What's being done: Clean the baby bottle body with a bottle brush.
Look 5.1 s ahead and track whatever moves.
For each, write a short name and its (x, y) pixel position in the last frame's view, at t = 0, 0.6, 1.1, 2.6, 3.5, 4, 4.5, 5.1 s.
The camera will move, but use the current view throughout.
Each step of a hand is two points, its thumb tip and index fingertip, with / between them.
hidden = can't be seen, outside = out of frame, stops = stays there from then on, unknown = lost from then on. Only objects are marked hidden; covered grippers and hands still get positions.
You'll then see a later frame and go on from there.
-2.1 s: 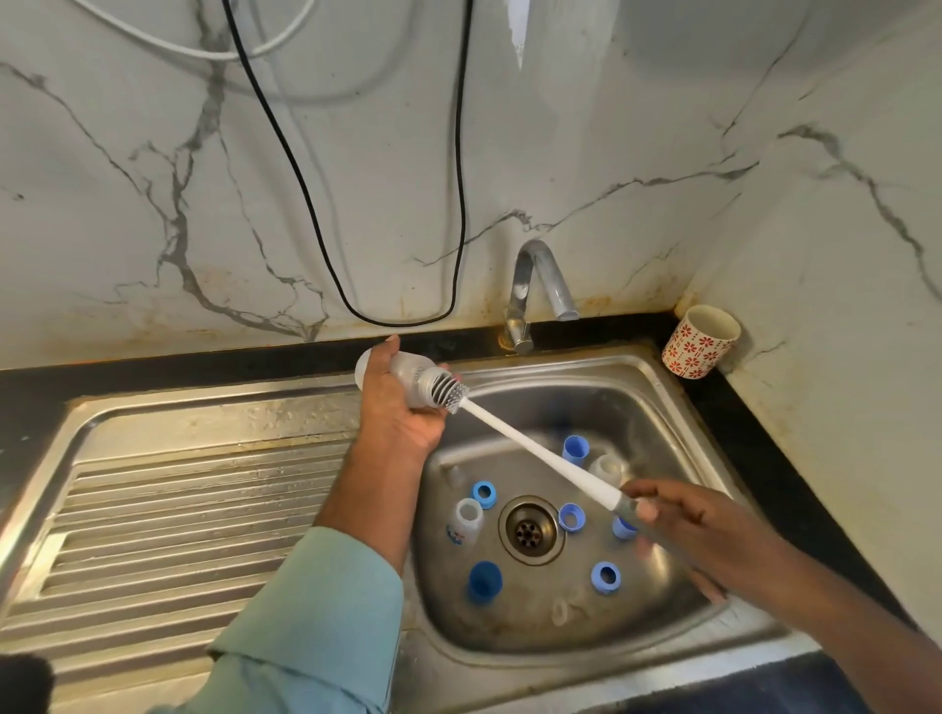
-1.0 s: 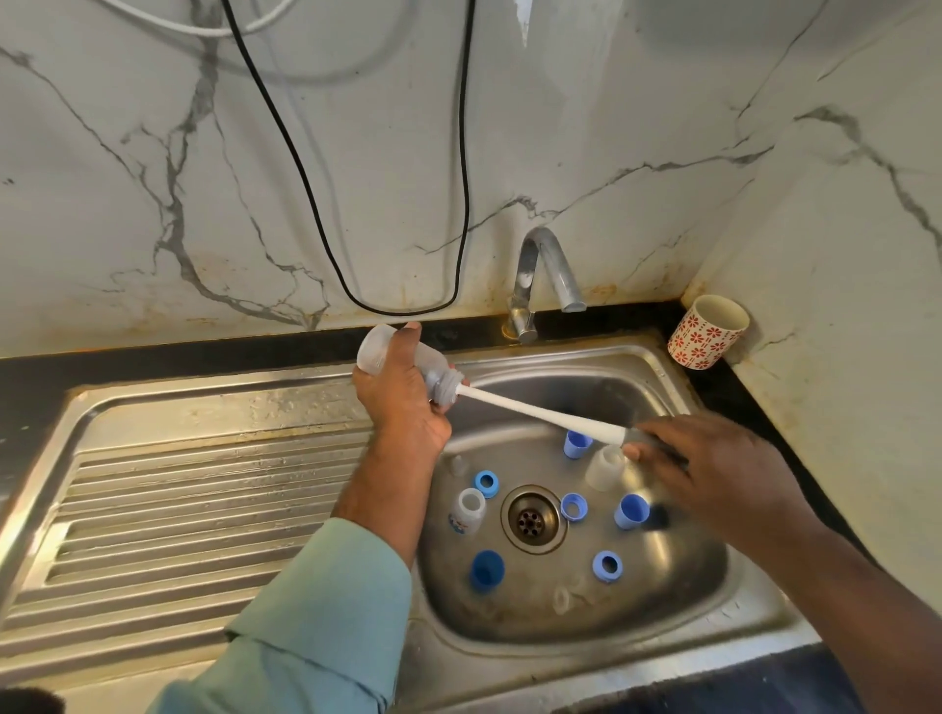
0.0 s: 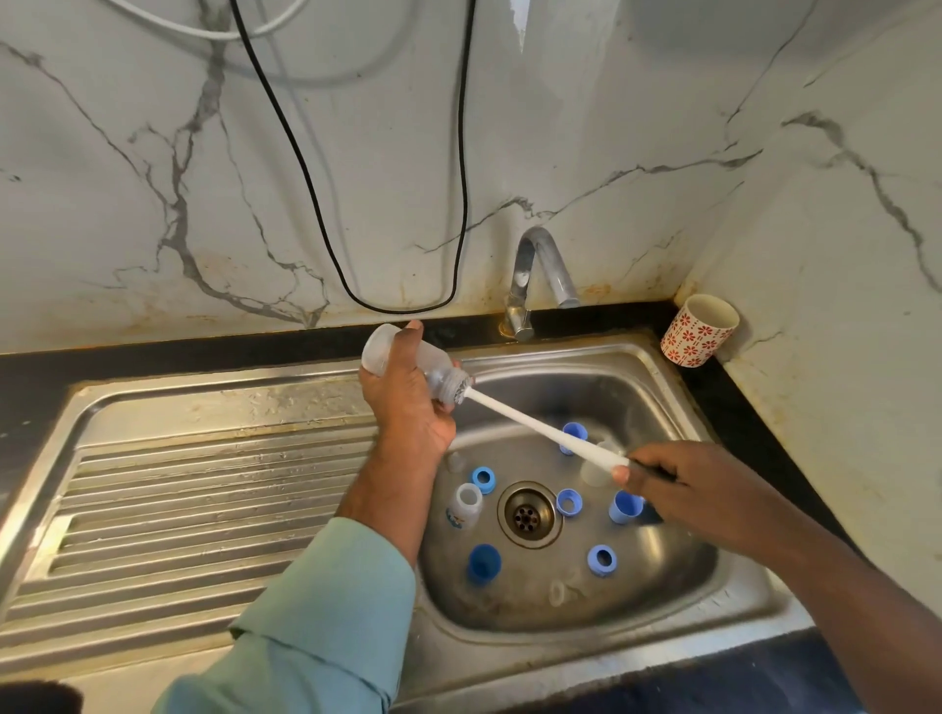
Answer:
translucent baby bottle body: (414, 364) (419, 381) (417, 398) (414, 376) (441, 371) (424, 366) (464, 390) (469, 401)
white and grey bottle brush: (574, 443) (579, 444) (585, 461) (618, 450) (544, 437) (528, 451) (556, 471) (584, 515)
left hand: (424, 325)/(395, 343) (435, 346)/(409, 358) (422, 355)/(399, 380) (384, 338)/(411, 364) (445, 343)/(409, 366) (434, 340)/(396, 371) (457, 373)/(468, 386) (498, 411)/(458, 371)
right hand: (614, 471)/(635, 494) (625, 466)/(610, 447) (628, 484)/(600, 439) (632, 516)/(628, 510) (557, 481)/(549, 417) (542, 505)/(531, 433) (566, 516)/(543, 468) (597, 529)/(577, 487)

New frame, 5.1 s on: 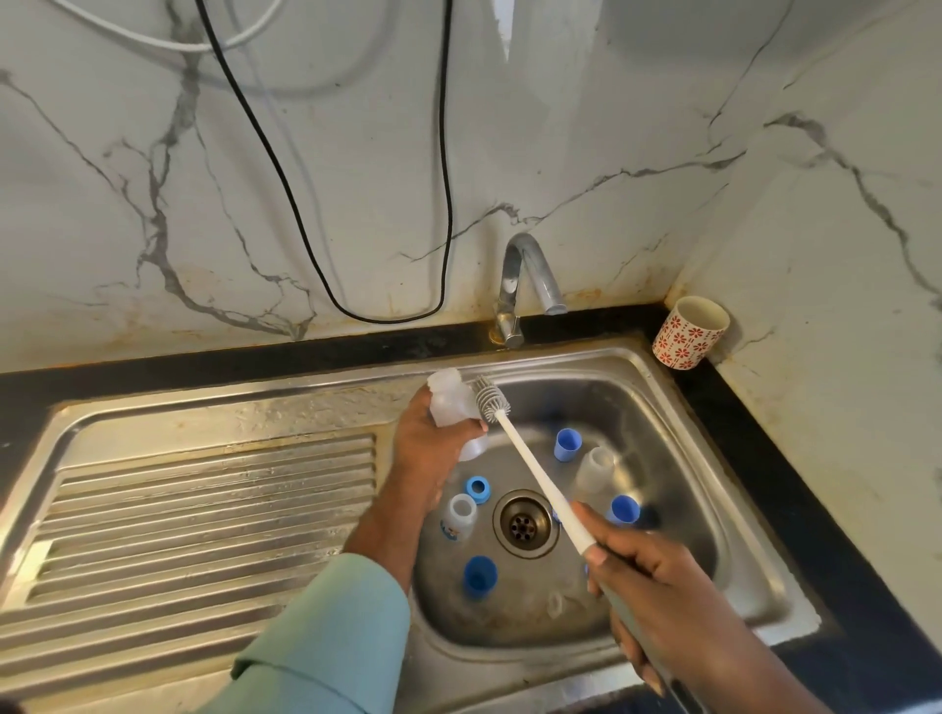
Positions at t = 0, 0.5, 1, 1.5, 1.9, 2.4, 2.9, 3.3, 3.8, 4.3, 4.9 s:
translucent baby bottle body: (458, 411) (462, 412) (475, 409) (486, 408) (525, 410) (541, 401) (536, 381) (541, 388) (531, 402) (528, 420) (528, 431)
white and grey bottle brush: (574, 527) (574, 528) (578, 494) (605, 494) (626, 478) (674, 477) (682, 465) (668, 452) (629, 461) (627, 481) (635, 498)
left hand: (487, 421)/(445, 381) (492, 421)/(453, 386) (498, 428)/(467, 382) (503, 429)/(477, 386) (542, 439)/(525, 394) (562, 418)/(541, 377) (557, 398)/(528, 357) (558, 404)/(530, 361) (538, 422)/(517, 380) (532, 440)/(517, 402) (530, 455)/(513, 406)
right hand: (588, 542)/(565, 499) (577, 523)/(554, 480) (585, 491)/(560, 455) (607, 487)/(583, 450) (633, 471)/(609, 438) (676, 470)/(650, 438) (683, 456)/(661, 423) (671, 445)/(647, 417) (633, 454)/(612, 434) (629, 473)/(608, 451) (643, 494)/(619, 472)

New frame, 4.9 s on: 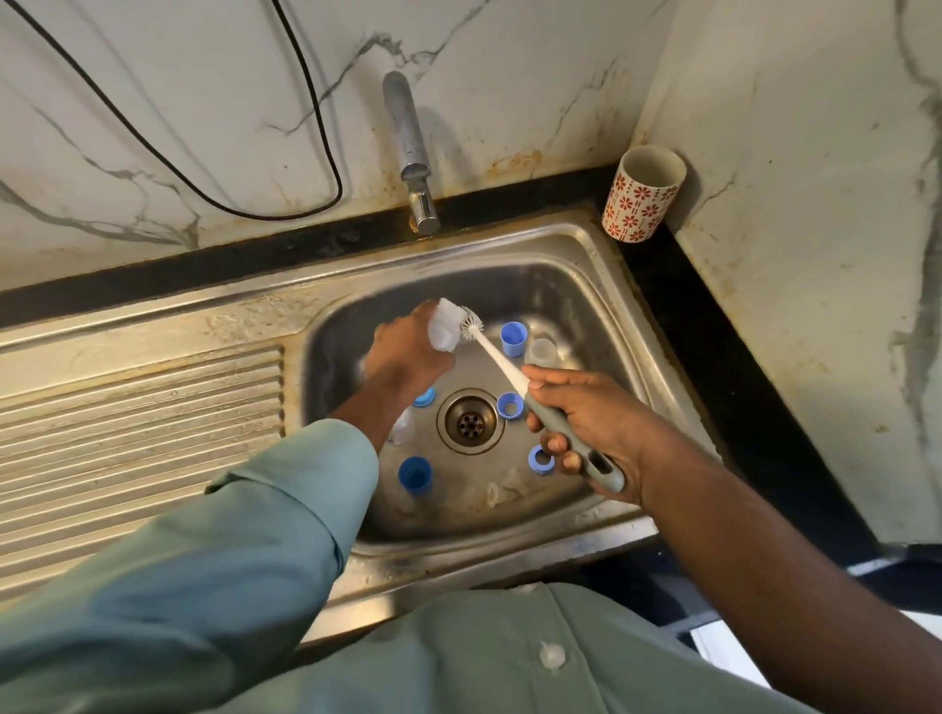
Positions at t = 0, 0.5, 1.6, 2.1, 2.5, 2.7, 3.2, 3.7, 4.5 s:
translucent baby bottle body: (445, 327) (444, 332) (437, 330) (443, 331) (445, 336) (457, 342) (456, 346) (435, 379) (427, 316)
white and grey bottle brush: (527, 392) (527, 393) (526, 405) (545, 397) (532, 413) (531, 409) (527, 411) (523, 418) (496, 383)
left hand: (446, 353)/(427, 301) (456, 361)/(430, 315) (437, 352)/(436, 331) (465, 362)/(437, 317) (465, 352)/(452, 334) (469, 362)/(446, 325) (468, 361)/(467, 337) (466, 362)/(460, 322) (397, 262)/(424, 290)
right hand: (533, 387)/(515, 364) (531, 386)/(513, 363) (525, 398)/(506, 377) (550, 389)/(524, 375) (534, 403)/(512, 385) (536, 399)/(517, 376) (530, 404)/(512, 380) (529, 412)/(509, 390) (507, 421)/(489, 361)

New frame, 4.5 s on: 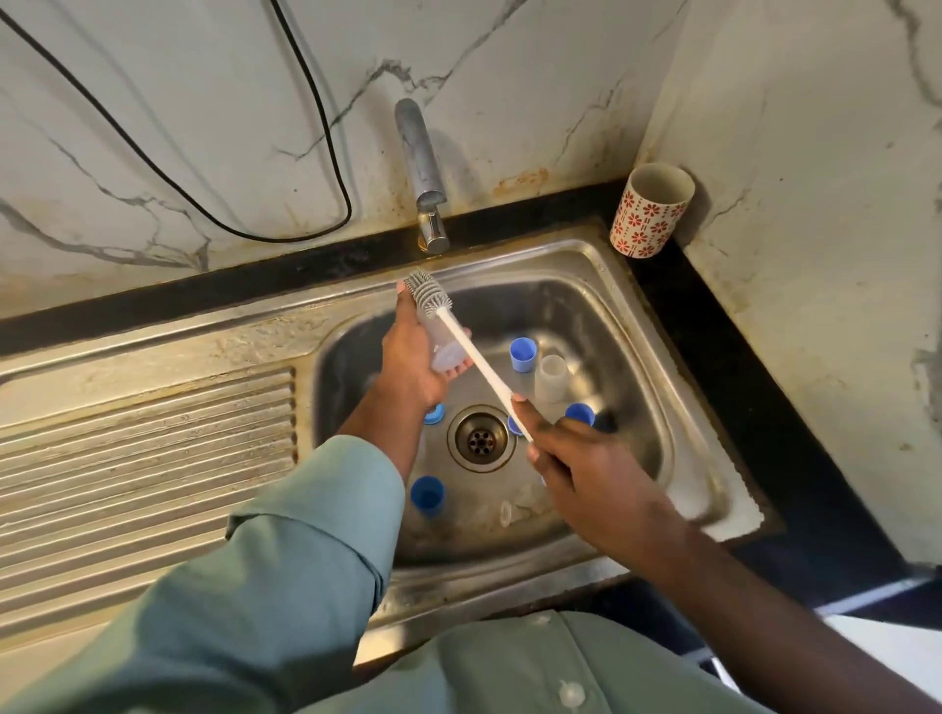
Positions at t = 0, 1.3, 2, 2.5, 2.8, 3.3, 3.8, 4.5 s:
translucent baby bottle body: (439, 337) (402, 343) (398, 334) (391, 341) (418, 343) (423, 353) (397, 336) (407, 350)
white and grey bottle brush: (514, 408) (491, 421) (513, 423) (513, 431) (512, 419) (508, 413) (509, 422) (526, 436)
left hand: (408, 285)/(434, 310) (372, 289)/(390, 316) (378, 290)/(383, 315) (382, 302)/(381, 321) (390, 308)/(402, 322) (387, 296)/(408, 321) (377, 286)/(392, 316) (386, 303)/(391, 328)
right hand: (526, 446)/(506, 386) (506, 443)/(480, 394) (515, 449)/(498, 410) (525, 456)/(508, 430) (520, 444)/(504, 416) (515, 437)/(503, 419) (520, 449)/(511, 440) (532, 458)/(516, 453)

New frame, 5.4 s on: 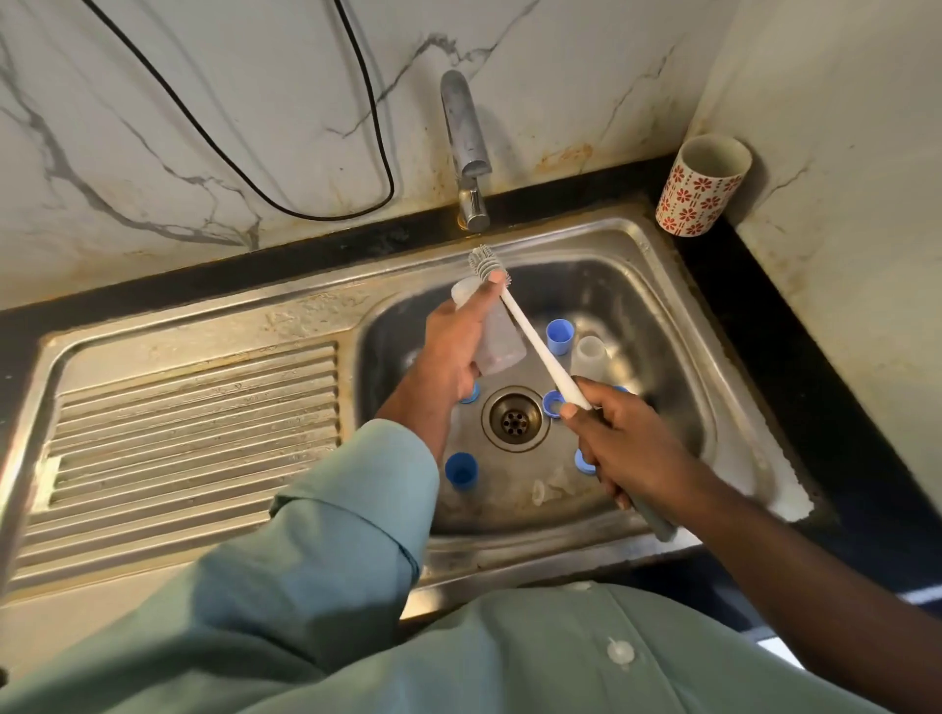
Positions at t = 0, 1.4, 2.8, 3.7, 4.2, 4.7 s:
translucent baby bottle body: (490, 327) (446, 299) (459, 301) (475, 293) (475, 317) (474, 311)
white and grey bottle brush: (562, 383) (578, 407) (571, 388) (552, 353) (577, 372) (602, 368)
left hand: (506, 278)/(488, 303) (430, 248)/(453, 267) (452, 259)/(437, 291) (467, 257)/(468, 280) (482, 274)/(466, 294) (480, 277)/(454, 289)
right hand: (566, 400)/(550, 398) (584, 423)/(560, 408) (568, 413)/(564, 369) (556, 376)/(545, 353) (583, 383)/(566, 361) (604, 371)/(583, 358)

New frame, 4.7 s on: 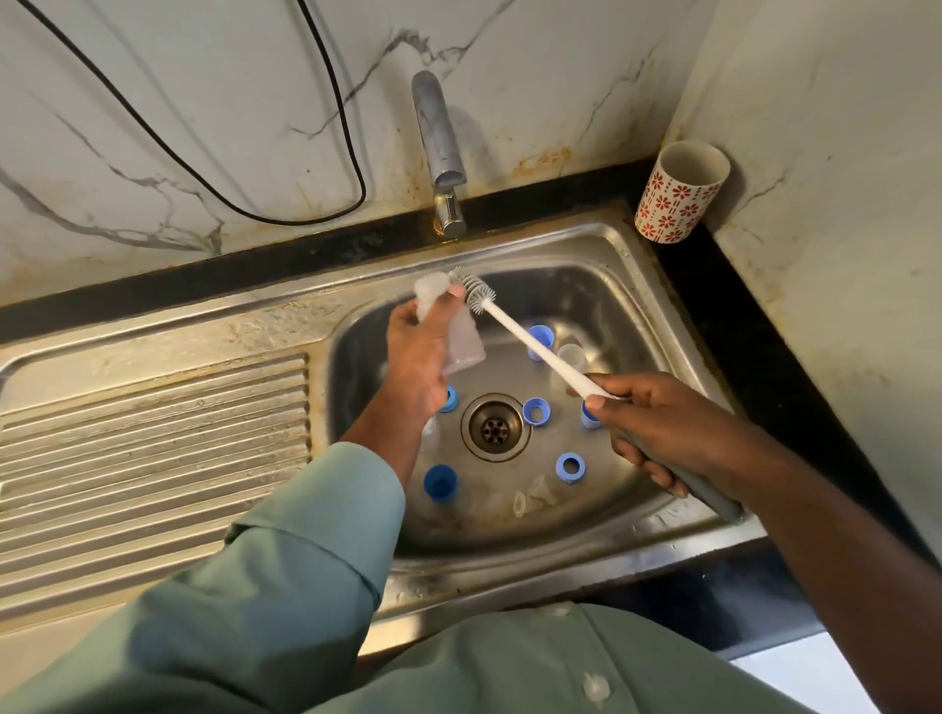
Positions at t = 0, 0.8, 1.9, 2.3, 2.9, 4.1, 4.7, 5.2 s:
translucent baby bottle body: (452, 324) (440, 317) (452, 310) (457, 319) (442, 319) (479, 343) (410, 306) (474, 311)
white and grey bottle brush: (584, 387) (583, 389) (579, 393) (597, 380) (606, 392) (571, 390) (595, 408) (608, 406)
left hand: (458, 289)/(431, 300) (452, 297)/(443, 277) (477, 319)/(445, 278) (479, 362)/(452, 265) (457, 353)/(425, 299) (449, 364)/(472, 311) (445, 319)/(408, 293) (490, 337)/(451, 304)
right hand: (587, 391)/(565, 377) (584, 394)/(568, 392) (569, 392)/(556, 404) (588, 377)/(562, 390) (617, 406)/(594, 380) (573, 384)/(572, 396) (622, 416)/(594, 393) (616, 409)/(595, 392)

